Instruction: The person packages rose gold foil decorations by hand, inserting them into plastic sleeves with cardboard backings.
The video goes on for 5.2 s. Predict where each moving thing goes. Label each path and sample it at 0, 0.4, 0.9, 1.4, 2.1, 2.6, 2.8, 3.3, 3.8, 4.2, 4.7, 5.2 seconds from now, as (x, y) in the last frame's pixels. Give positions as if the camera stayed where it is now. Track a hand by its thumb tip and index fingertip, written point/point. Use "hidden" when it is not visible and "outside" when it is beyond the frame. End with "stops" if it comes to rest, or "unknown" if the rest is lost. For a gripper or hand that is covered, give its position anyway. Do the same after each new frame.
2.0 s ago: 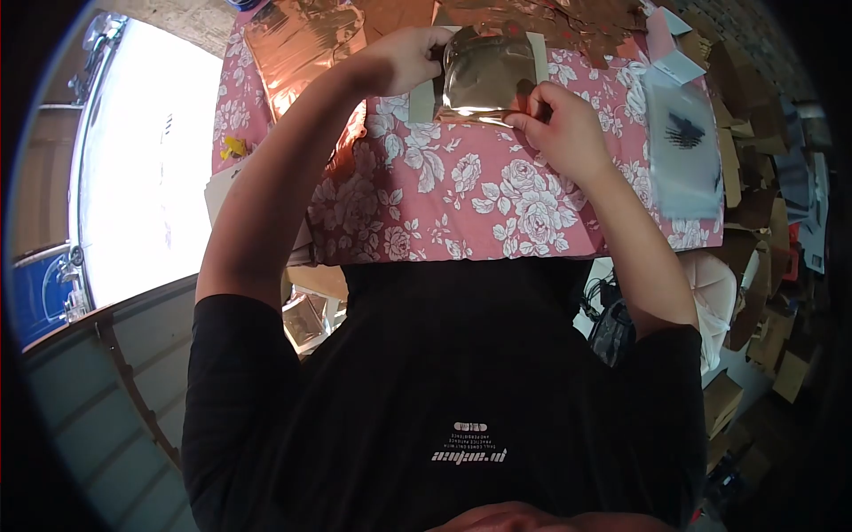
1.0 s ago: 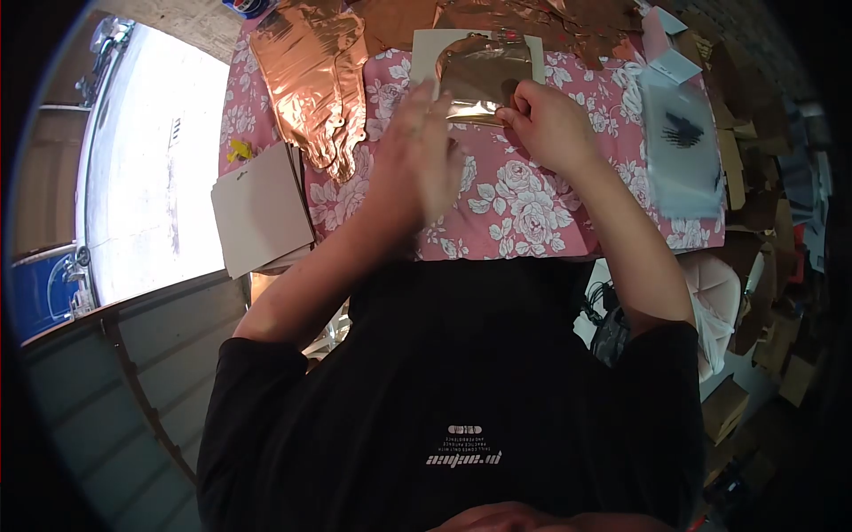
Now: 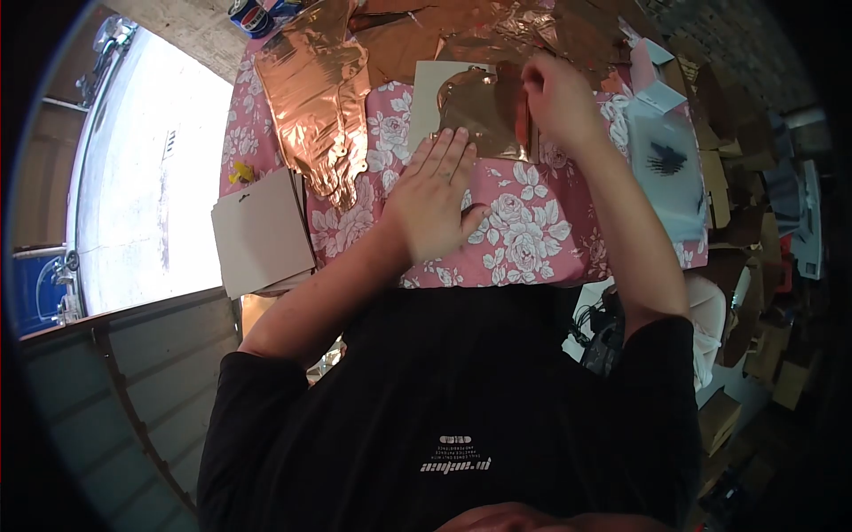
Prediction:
folded rose gold foil balloon: (485, 114) (484, 116) (485, 98) (486, 73) (489, 60) (495, 62) (495, 62) (489, 58) (482, 55) stops
yellow FALL card with plain back: (474, 106) (475, 105) (544, 23) (466, 139) (475, 125) (480, 128) (486, 131) (491, 128) stops
right hand: (525, 88)/(526, 74) (522, 85)/(510, 63) (591, 51)/(588, 36) (525, 188)/(502, 160) (500, 139)/(493, 108) (506, 143)/(500, 113) (506, 142)/(500, 116) (515, 55)/(529, 54) (498, 54)/(507, 47) (511, 75)/(510, 54) (481, 47)/(484, 18) (487, 36)/(477, 19)

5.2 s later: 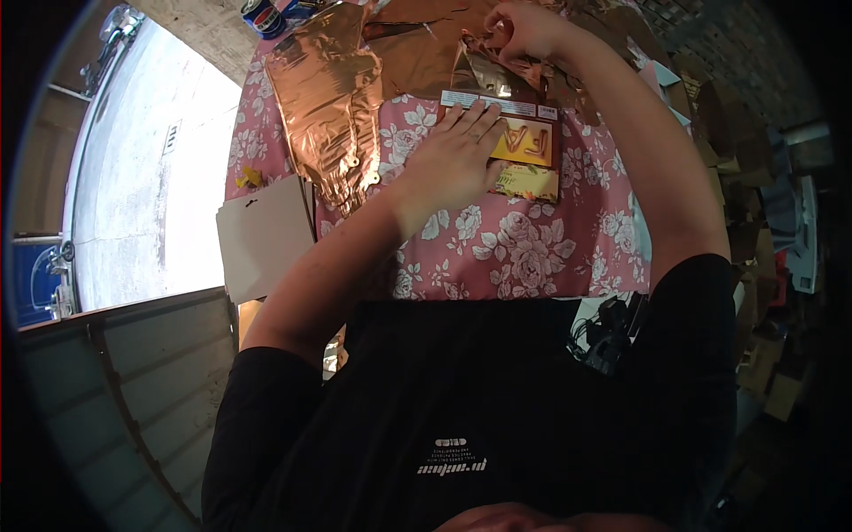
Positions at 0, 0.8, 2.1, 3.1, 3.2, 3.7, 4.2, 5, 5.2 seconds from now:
folded rose gold foil balloon: (495, 72) (495, 68) (513, 141) (509, 147) (512, 146) (501, 141) stops
yellow FALL card with plain back: (502, 144) (504, 148) (500, 186) (555, 238) (555, 240) (558, 248) stops
left hand: (500, 163)/(500, 120) (500, 163)/(499, 120) (492, 145)/(495, 105) (489, 158)/(506, 123) (489, 158)/(505, 123) (486, 172)/(498, 141) (483, 165)/(489, 152) (475, 162)/(477, 148) (469, 167)/(475, 151)
right hand: (501, 53)/(492, 35) (524, 87)/(522, 72) (529, 159)/(527, 121) (583, 257)/(584, 225) (574, 239)/(576, 213) (506, 179)/(508, 160) (506, 162)/(504, 151) (503, 175)/(501, 163) (503, 175)/(501, 167)

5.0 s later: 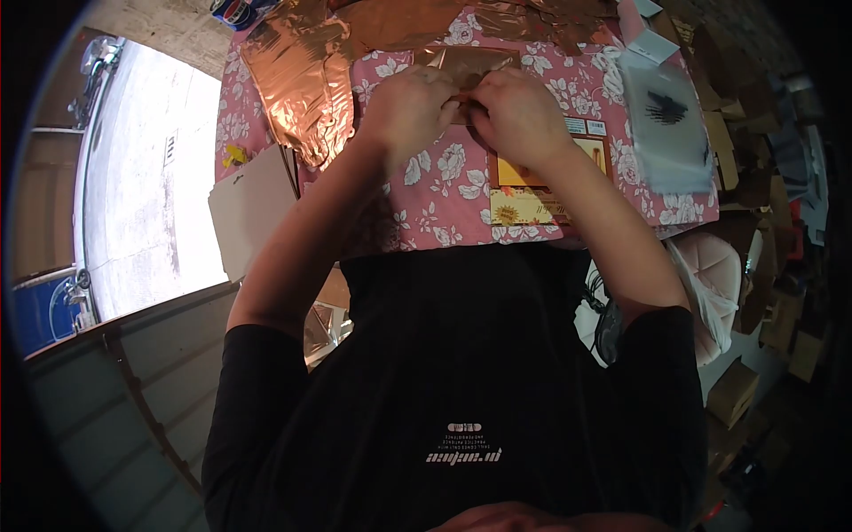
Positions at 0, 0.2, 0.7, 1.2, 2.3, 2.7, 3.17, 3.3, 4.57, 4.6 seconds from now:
folded rose gold foil balloon: (466, 74) (464, 74) (468, 75) (470, 81) (465, 84) (468, 86) (465, 86) (465, 86) (475, 100) (482, 107)
yellow FALL card with plain back: (546, 176) (546, 176) (546, 176) (546, 176) (550, 169) (569, 194) (569, 192) (569, 192) (461, 46) (457, 61)
small white ribbon coil: hidden hidden hidden (612, 77) (465, 90) stops
thin clear straw: hidden hidden hidden hidden (509, 103) (509, 103) (504, 99) (487, 102) stops
left hand: (450, 100)/(451, 87) (445, 106)/(450, 90) (448, 126)/(456, 113) (451, 130)/(461, 116) (447, 134)/(464, 113) (449, 133)/(465, 114) (447, 133)/(465, 113) (446, 133)/(465, 113) (446, 134)/(457, 118) (445, 135)/(455, 119)
right hand: (482, 110)/(478, 98) (482, 110)/(479, 103) (480, 120)/(479, 116) (614, 84)/(616, 76) (555, 183)/(558, 128) (576, 210)/(575, 170) (556, 112)/(556, 103) (546, 96)/(549, 90) (532, 76)/(497, 42) (523, 84)/(490, 56)

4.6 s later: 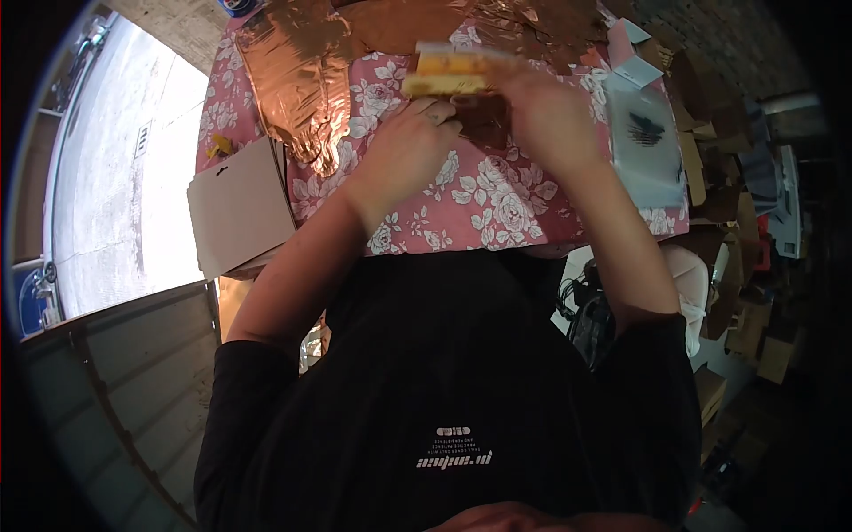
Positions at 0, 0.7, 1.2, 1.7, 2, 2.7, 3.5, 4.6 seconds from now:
folded rose gold foil balloon: (481, 117) (462, 142) (463, 122) (463, 92) (471, 218) (471, 211) (464, 211) (464, 185)
yellow FALL card with plain back: (461, 70) (465, 100) (467, 110) (493, 124) (472, 214) (467, 201) (461, 201) (459, 175)
left hand: (443, 141)/(453, 127) (451, 140)/(462, 112) (448, 137)/(460, 113) (300, 104)/(337, 102) (429, 166)/(462, 169) (446, 212)/(450, 190) (450, 208)/(452, 182) (445, 199)/(448, 180)
right hand: (525, 99)/(498, 70) (473, 150)/(472, 122) (484, 102)/(474, 73) (542, 118)/(560, 112) (518, 228)/(531, 231) (522, 180)/(525, 169) (521, 171)/(529, 151) (529, 229)/(560, 200)

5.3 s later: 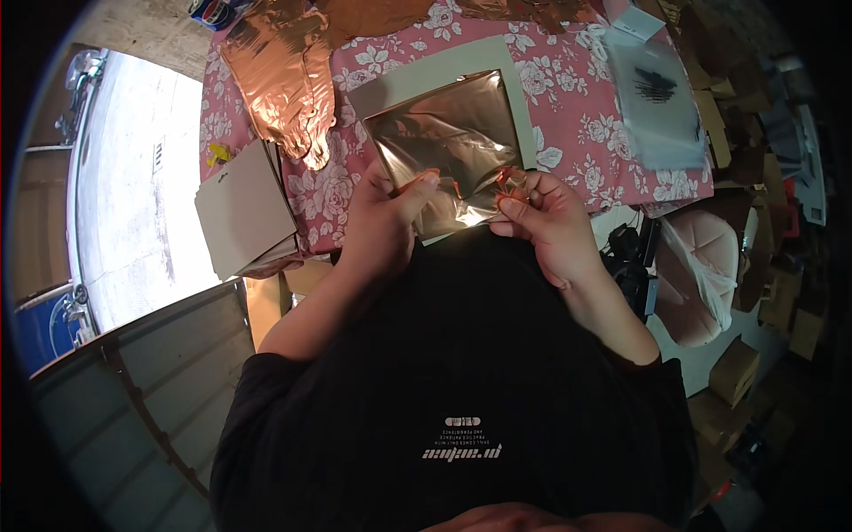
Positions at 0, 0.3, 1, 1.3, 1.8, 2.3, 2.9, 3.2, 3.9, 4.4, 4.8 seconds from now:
folded rose gold foil balloon: (449, 153) (455, 153) (485, 122) (494, 139) (488, 150) (486, 144) (488, 134) (492, 121) (487, 118) (500, 115) (498, 116)
yellow FALL card with plain back: (445, 140) (450, 139) (476, 105) (484, 124) (480, 135) (477, 130) (486, 121) (489, 119) stops
left hand: (430, 171)/(428, 153) (440, 175)/(443, 154) (417, 162)/(408, 139) (428, 114)/(400, 75) (451, 113)/(447, 91) (444, 100)/(447, 103) (451, 99)/(426, 101) (457, 86)/(429, 93) (446, 91)/(428, 80) (494, 141)/(481, 82) (493, 140)/(482, 80)
right hand: (504, 200)/(502, 185) (496, 194)/(502, 180) (533, 137)/(552, 121) (541, 140)/(553, 110) (542, 122)/(531, 126) (531, 114)/(526, 126) (526, 117)/(543, 115) (539, 102)/(556, 75) (527, 116)/(521, 81) (526, 116)/(520, 77) (510, 156)/(514, 88)

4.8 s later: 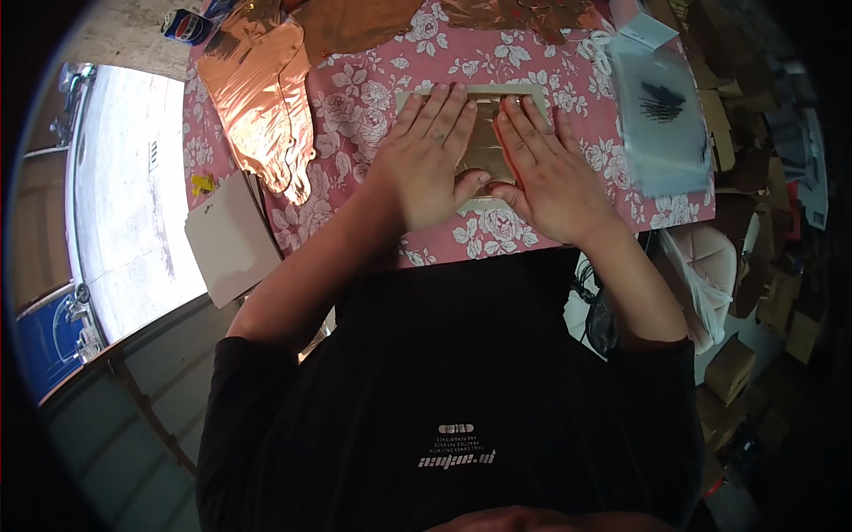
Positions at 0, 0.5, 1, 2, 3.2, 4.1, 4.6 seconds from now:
folded rose gold foil balloon: (486, 146) (500, 153) (503, 150) (490, 138) (643, 282) (648, 286) (649, 293)
yellow FALL card with plain back: (482, 146) (489, 147) (488, 147) (490, 141) (641, 279) (648, 283) (647, 289)
clear plastic sleeve: hidden hidden hidden hidden (685, 146) (687, 143) (612, 151)
left hand: (480, 173)/(469, 106) (480, 174)/(468, 105) (480, 174)/(465, 104) (423, 126)/(389, 60) (653, 156)/(671, 128) (665, 137)/(661, 129) (518, 168)/(539, 136)
right hand: (498, 190)/(504, 115) (504, 119)/(489, 70) (502, 121)/(498, 83) (527, 125)/(525, 96) (665, 296)/(666, 277) (669, 301)/(672, 283) (670, 306)/(674, 286)

